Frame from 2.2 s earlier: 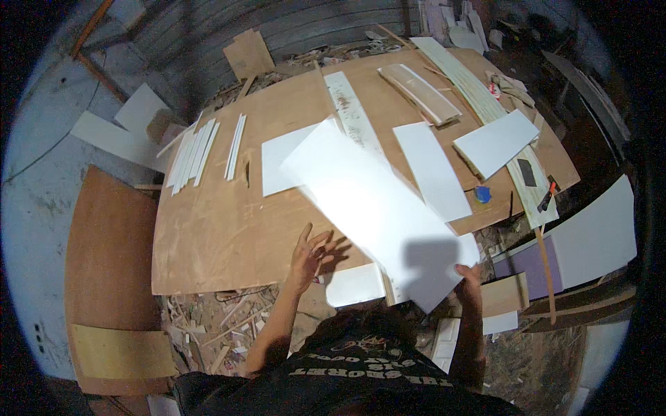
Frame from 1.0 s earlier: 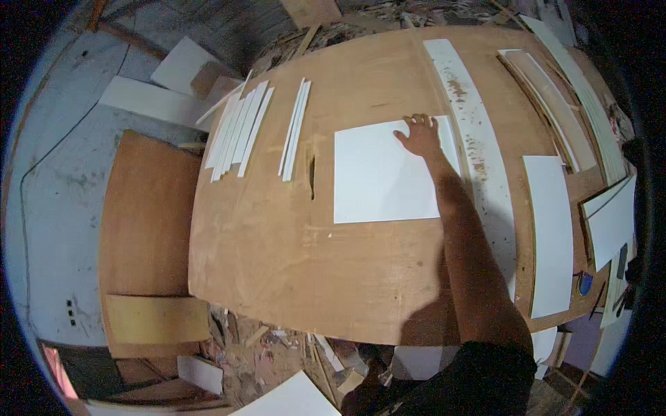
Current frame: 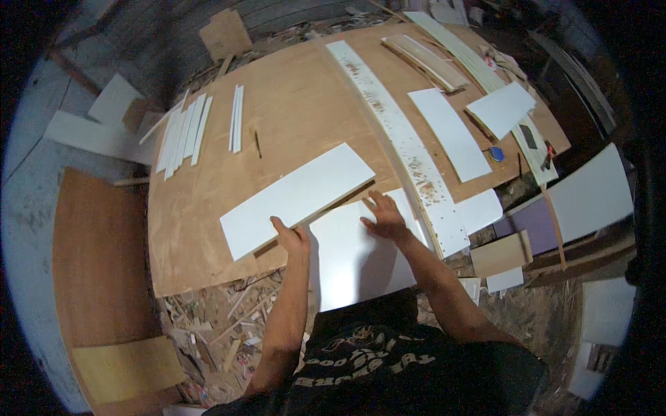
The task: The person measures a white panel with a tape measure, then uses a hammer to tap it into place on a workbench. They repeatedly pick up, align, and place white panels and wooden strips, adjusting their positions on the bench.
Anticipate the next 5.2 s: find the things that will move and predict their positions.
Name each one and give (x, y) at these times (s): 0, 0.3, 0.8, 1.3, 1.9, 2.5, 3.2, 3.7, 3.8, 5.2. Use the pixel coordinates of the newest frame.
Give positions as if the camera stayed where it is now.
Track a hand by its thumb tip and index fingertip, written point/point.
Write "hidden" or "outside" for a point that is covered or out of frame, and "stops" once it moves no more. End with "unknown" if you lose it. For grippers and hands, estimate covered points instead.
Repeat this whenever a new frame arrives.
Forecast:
wide squarish white panel: (362, 253) (374, 248) (372, 241) (370, 237) (372, 233) (375, 215) (348, 183) (344, 176) (342, 174) (319, 107)
long white laminated panel: (299, 199) (326, 178) (331, 179) (331, 178) (327, 178) (331, 164) (314, 139) (314, 129) (312, 128) (299, 87)
left hand: (270, 215)/(282, 208) (295, 190)/(309, 194) (259, 217)/(255, 223) (271, 217)/(270, 219) (271, 222)/(264, 219) (360, 174)/(356, 157) (351, 147)/(347, 131) (346, 139)/(344, 124) (345, 137)/(343, 123) (328, 86)/(313, 81)
right hand: (364, 219)/(366, 198) (382, 255)/(385, 236) (385, 296)/(388, 271) (379, 288)/(378, 269) (374, 288)/(376, 265) (371, 283)/(366, 267) (361, 253)/(354, 232) (356, 249)/(351, 225) (354, 247)/(350, 222) (325, 163)/(322, 145)

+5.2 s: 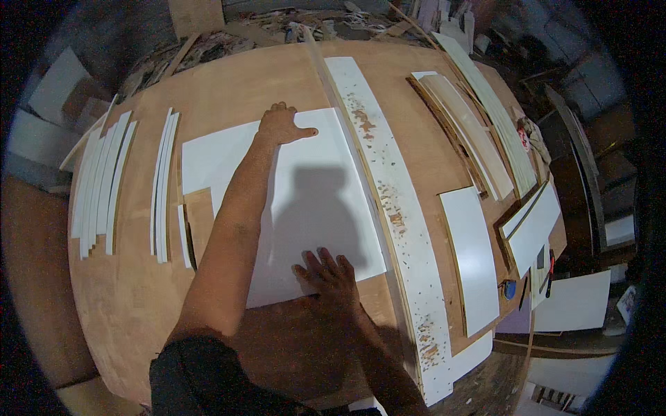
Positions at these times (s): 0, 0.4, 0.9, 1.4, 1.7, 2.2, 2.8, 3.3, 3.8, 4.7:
wide squarish white panel: (304, 229) (312, 234) (348, 256) (348, 256) (348, 256) (348, 256) (348, 256) (290, 227) (325, 330) outside
long white laminated panel: (265, 144) (269, 116) (442, 240) (469, 272) stops
long white laminated panel: (535, 231) (535, 231) (535, 231) (535, 231) (535, 231) (534, 230) (496, 328) (512, 303) (507, 295) (300, 359)
left hand: (314, 135)/(289, 114) (329, 102)/(300, 83) (489, 284)/(472, 261) (481, 296)/(476, 279) (465, 308)/(470, 286) (456, 330)/(443, 310) (418, 311)/(411, 302) (320, 169)/(297, 147) (355, 260)/(331, 240) (239, 363)/(243, 348)
right hand: (300, 297)/(297, 267) (294, 299)/(291, 264) (352, 415)/(338, 393) (514, 310)/(515, 299) (506, 267)/(511, 257) (507, 248)/(501, 247) (473, 366)/(462, 350) (476, 390)/(476, 378) (501, 362)/(497, 350) (368, 348)/(358, 304)

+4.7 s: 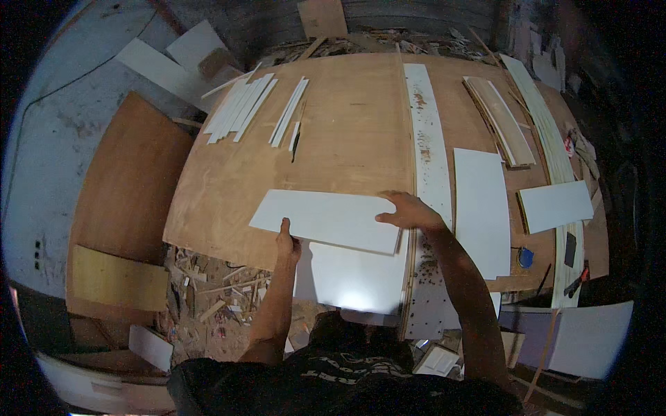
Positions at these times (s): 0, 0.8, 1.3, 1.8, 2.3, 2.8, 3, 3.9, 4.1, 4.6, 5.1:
wide squarish white panel: (349, 276) (349, 276) (334, 257) (349, 259) (345, 259) (354, 260) (354, 259) (349, 259) (350, 256) (348, 255) (353, 250)
long white laminated panel: (328, 219) (341, 190) (346, 189) stops
left hand: (286, 217)/(294, 217) (295, 239)/(290, 240) (291, 245)/(289, 249) (284, 199)/(282, 194) (278, 209)/(279, 195) (351, 199)/(348, 176) (370, 183)/(367, 163) (380, 190)/(374, 168) (381, 191)/(374, 167) (363, 209)/(361, 188) (313, 242)/(311, 236)
right hand: (376, 219)/(383, 194) (373, 214)/(378, 191) (373, 240)/(386, 219) (346, 310)/(344, 290) (342, 308)/(343, 293) (344, 313)/(347, 294) (336, 312)/(342, 293) (335, 317)/(342, 289) (335, 314)/(341, 289) (338, 309)/(342, 289) (346, 310)/(356, 293)

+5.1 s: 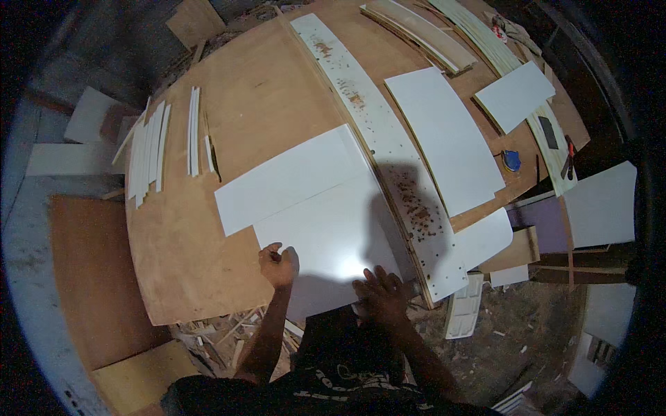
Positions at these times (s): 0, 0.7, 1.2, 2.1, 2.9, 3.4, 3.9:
wide squarish white panel: (331, 244) (330, 244) (328, 247) (322, 228) (322, 219) (316, 210) (310, 200)
long white laminated panel: (291, 177) (289, 178) (288, 178) (286, 168) (284, 158) (280, 151) (277, 144)
left hand: (286, 251)/(280, 247) (318, 162)/(303, 142) (324, 153)/(313, 134) (320, 140)/(310, 123) (313, 131)/(305, 115) unknown
right hand: (358, 302)/(358, 282) (352, 303)/(346, 280) (346, 305)/(344, 278) (343, 283)/(338, 265) (334, 280)/(331, 256) (333, 276)/(327, 249) (333, 269)/(324, 241)

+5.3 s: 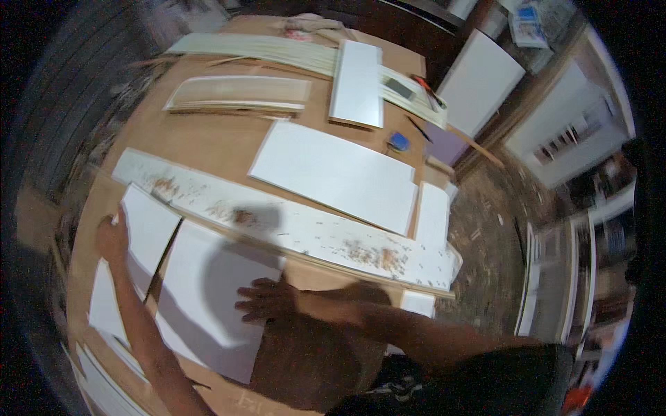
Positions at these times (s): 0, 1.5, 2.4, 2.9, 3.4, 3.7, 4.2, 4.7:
wide squarish white panel: (216, 296) (213, 298) (213, 298) (213, 298) (213, 298) (213, 298) (209, 297) (274, 321)
long white laminated panel: (130, 265) (355, 172) stops
long white laminated panel: (357, 83) (359, 76) (437, 149) (370, 181) (394, 184) (409, 206) (430, 179) (412, 157)
left hand: (119, 204)/(108, 216) (387, 357)/(374, 356) (432, 223)/(405, 212) (352, 215)/(320, 216) (371, 206)/(369, 215) (403, 251)/(397, 253) (192, 240)/(170, 243) (247, 260)/(220, 268)
right hand: (264, 301)/(244, 299) (341, 115)/(350, 121) (463, 207)/(448, 200) (401, 203)/(397, 185) (430, 193)/(418, 186) (425, 225)/(416, 222) (471, 229)/(468, 237) (460, 197)/(450, 202)

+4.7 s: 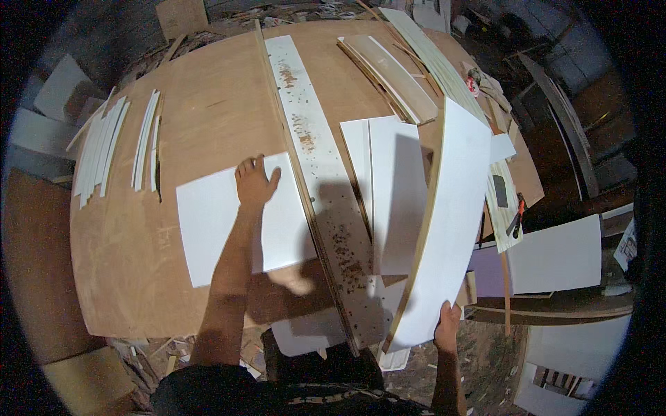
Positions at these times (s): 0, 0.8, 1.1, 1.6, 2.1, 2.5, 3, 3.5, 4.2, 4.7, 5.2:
wide squarish white panel: (245, 218) (254, 338) (254, 338) (249, 329) (268, 316) (275, 319) (274, 321) (275, 314) (274, 324) (270, 331) (263, 298)
long white laminated panel: (445, 224) (275, 266) (174, 297) (189, 254) (229, 233) (235, 236) (240, 230) (242, 222) (234, 231) (232, 232) (233, 217)
left hand: (278, 170)/(258, 156) (221, 287)/(242, 272) (156, 328)/(165, 315) (165, 279)/(178, 271) (205, 251)/(221, 255) (214, 256)/(218, 274) (183, 272)/(176, 266) (184, 269)/(180, 265) (215, 302)/(208, 294) (251, 257)/(235, 232) (261, 219)/(245, 193)
right hand: (448, 300)/(439, 298) (341, 274)/(345, 260) (259, 212)/(269, 200) (246, 285)/(244, 261) (282, 359)/(282, 355) (285, 347)/(280, 349) (283, 358)/(286, 354) (295, 342)/(296, 341) (298, 356)/(300, 352) (284, 358)/(273, 342) (284, 347)/(273, 330)

